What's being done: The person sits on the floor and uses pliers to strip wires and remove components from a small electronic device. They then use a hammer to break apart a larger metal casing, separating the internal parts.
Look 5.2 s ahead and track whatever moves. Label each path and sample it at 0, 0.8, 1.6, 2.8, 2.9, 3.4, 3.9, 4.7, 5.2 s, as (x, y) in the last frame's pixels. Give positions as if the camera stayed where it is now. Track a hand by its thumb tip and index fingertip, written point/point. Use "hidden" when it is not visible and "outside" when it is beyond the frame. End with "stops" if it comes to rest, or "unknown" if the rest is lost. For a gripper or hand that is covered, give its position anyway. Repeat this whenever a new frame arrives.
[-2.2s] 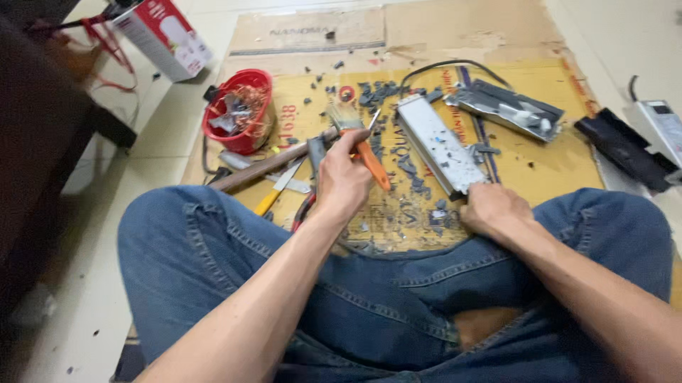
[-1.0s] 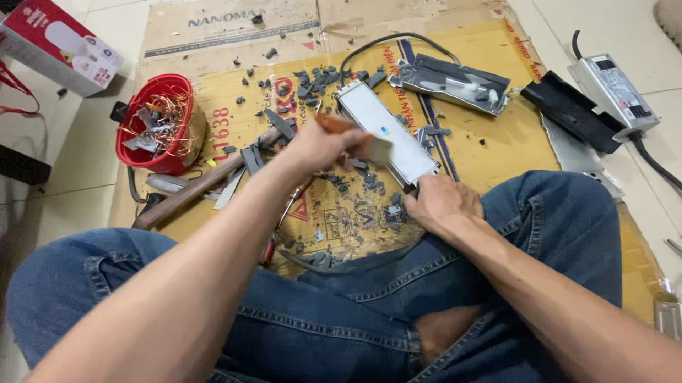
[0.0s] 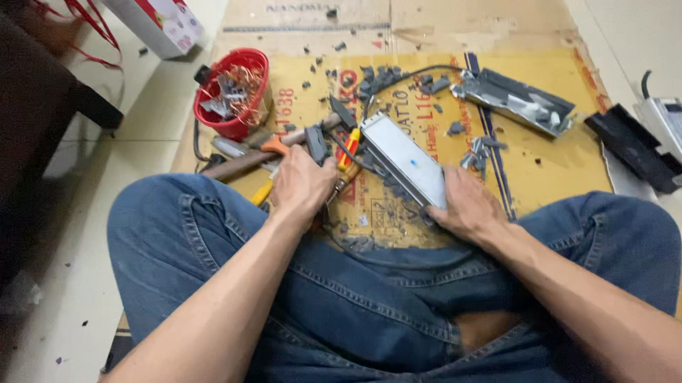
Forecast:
dark potted circuit board: (318, 149) (441, 162) (439, 139) (417, 153) (417, 154) (417, 158) (417, 155) (417, 155) (419, 148)
wooden-handled screwdriver: (345, 179) (345, 179) (345, 179) (345, 179) (345, 179) (345, 179) (354, 181) (422, 143) (472, 113)
left hand: (331, 162)/(307, 160) (409, 167)/(411, 158) (381, 208)/(376, 192) (411, 226)/(412, 228) (398, 212)/(401, 212) (351, 230)/(339, 221) (339, 202)/(331, 203) (381, 187)/(379, 181) (395, 144)/(411, 125)
right hand: (431, 211)/(444, 173) (440, 177)/(441, 124) (435, 167)/(443, 146) (422, 177)/(436, 160) (421, 176)/(435, 161) (412, 167)/(439, 138) (396, 217)/(397, 213) (393, 161)/(399, 167) (430, 134)/(448, 142)

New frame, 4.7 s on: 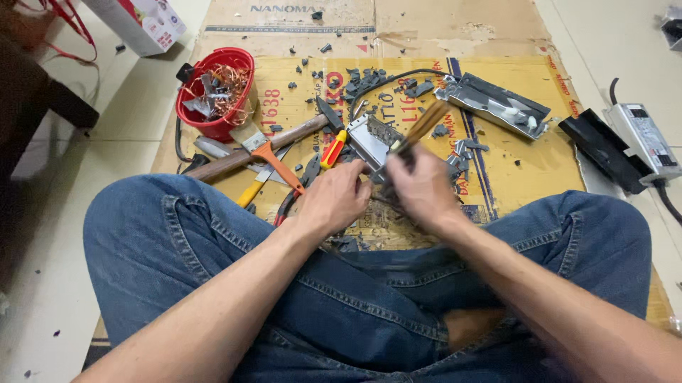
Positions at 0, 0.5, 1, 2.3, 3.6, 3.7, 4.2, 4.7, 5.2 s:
dark potted circuit board: (392, 141) (407, 145) (407, 148) (396, 148) (390, 154) (387, 156) (404, 169) (399, 169) (397, 168)
wooden-handled screwdriver: (418, 130) (459, 111) (444, 106) (418, 129) (409, 121) (406, 122) (419, 128) (423, 133) (425, 137)
wooden-handled hammer: (262, 148) (262, 148) (262, 148) (262, 148) (327, 71) (345, 67) (366, 204) (352, 208) (350, 214)
left hand: (368, 186)/(365, 180) (381, 144)/(396, 126) (383, 147)/(381, 153) (346, 161)/(347, 137) (345, 95)/(321, 103) (372, 92)/(353, 113) (383, 169)/(388, 215) (355, 164)/(380, 202) (377, 177)/(368, 195)
right hand: (380, 159)/(386, 166) (416, 133)/(432, 142) (413, 134)/(423, 137) (403, 146)/(416, 148) (401, 140)/(416, 135) (401, 140)/(414, 136) (405, 139)/(414, 131) (410, 144)/(416, 137) (412, 143)/(418, 140)

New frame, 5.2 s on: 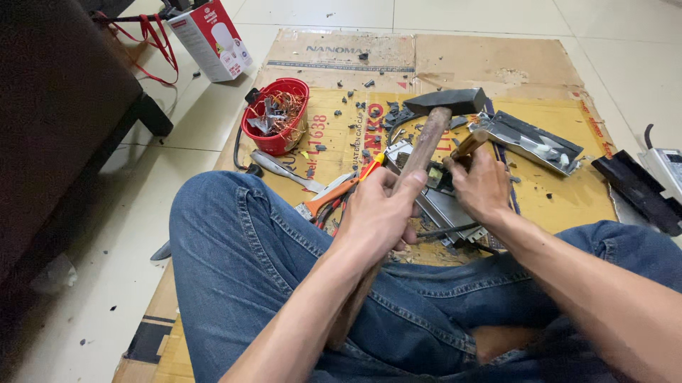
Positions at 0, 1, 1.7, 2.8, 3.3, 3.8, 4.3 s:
wooden-handled screwdriver: (465, 148) hidden (463, 140) hidden hidden hidden (448, 152)
wooden-handled hammer: (403, 197) (428, 184) (439, 163) (434, 168) (439, 133) (414, 182) (414, 171)
left hand: (424, 174)/(411, 195) (432, 192)/(421, 188) (433, 180)/(429, 174) (437, 177)/(427, 180) (433, 138)/(434, 139) (427, 198)/(415, 198) (426, 179)/(417, 176)
right hand: (448, 164)/(453, 161) (450, 163)/(459, 163) (448, 163)/(453, 164) (442, 150)/(454, 160) (446, 162)/(458, 165) (432, 168)/(448, 169) (431, 171)/(449, 179)

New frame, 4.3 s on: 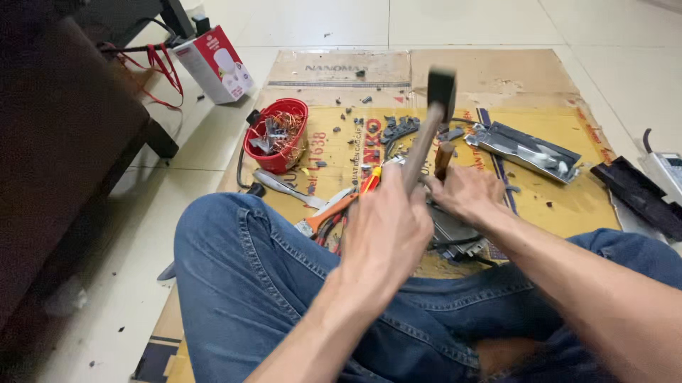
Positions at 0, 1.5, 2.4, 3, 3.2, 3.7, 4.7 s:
dark potted circuit board: (428, 191) (429, 189) (429, 194) (428, 198) (421, 204) (416, 201) (428, 205)
wooden-handled screwdriver: (441, 163) (438, 164) hidden hidden (412, 216) (399, 219) (412, 216)
wooden-handled hammer: (405, 186) (358, 180) (384, 193) stops
left hand: (414, 195)/(407, 191) (359, 187)/(357, 193) (450, 176)/(433, 177) (423, 199)/(409, 203) (414, 210)/(393, 225) (402, 220)/(388, 234) (397, 221)/(397, 228)
right hand: (426, 183)/(444, 190) (433, 209)/(453, 200) (438, 213)/(447, 204) (421, 221)/(442, 207) (415, 240)/(448, 216) (403, 235)/(430, 210) (411, 230)/(433, 227)

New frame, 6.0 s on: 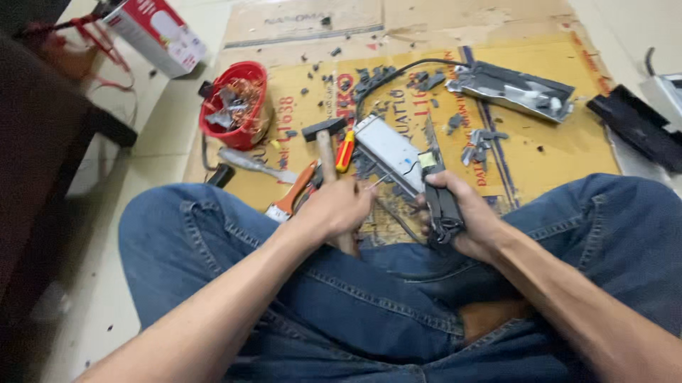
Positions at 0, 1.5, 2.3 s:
dark potted circuit board: (439, 189) (438, 174) (430, 170)
left hand: (373, 189)/(361, 204) (419, 137)/(416, 143) (422, 127)/(412, 132)
right hand: (426, 176)/(419, 190) (421, 188)/(439, 172) (426, 186)/(440, 170)

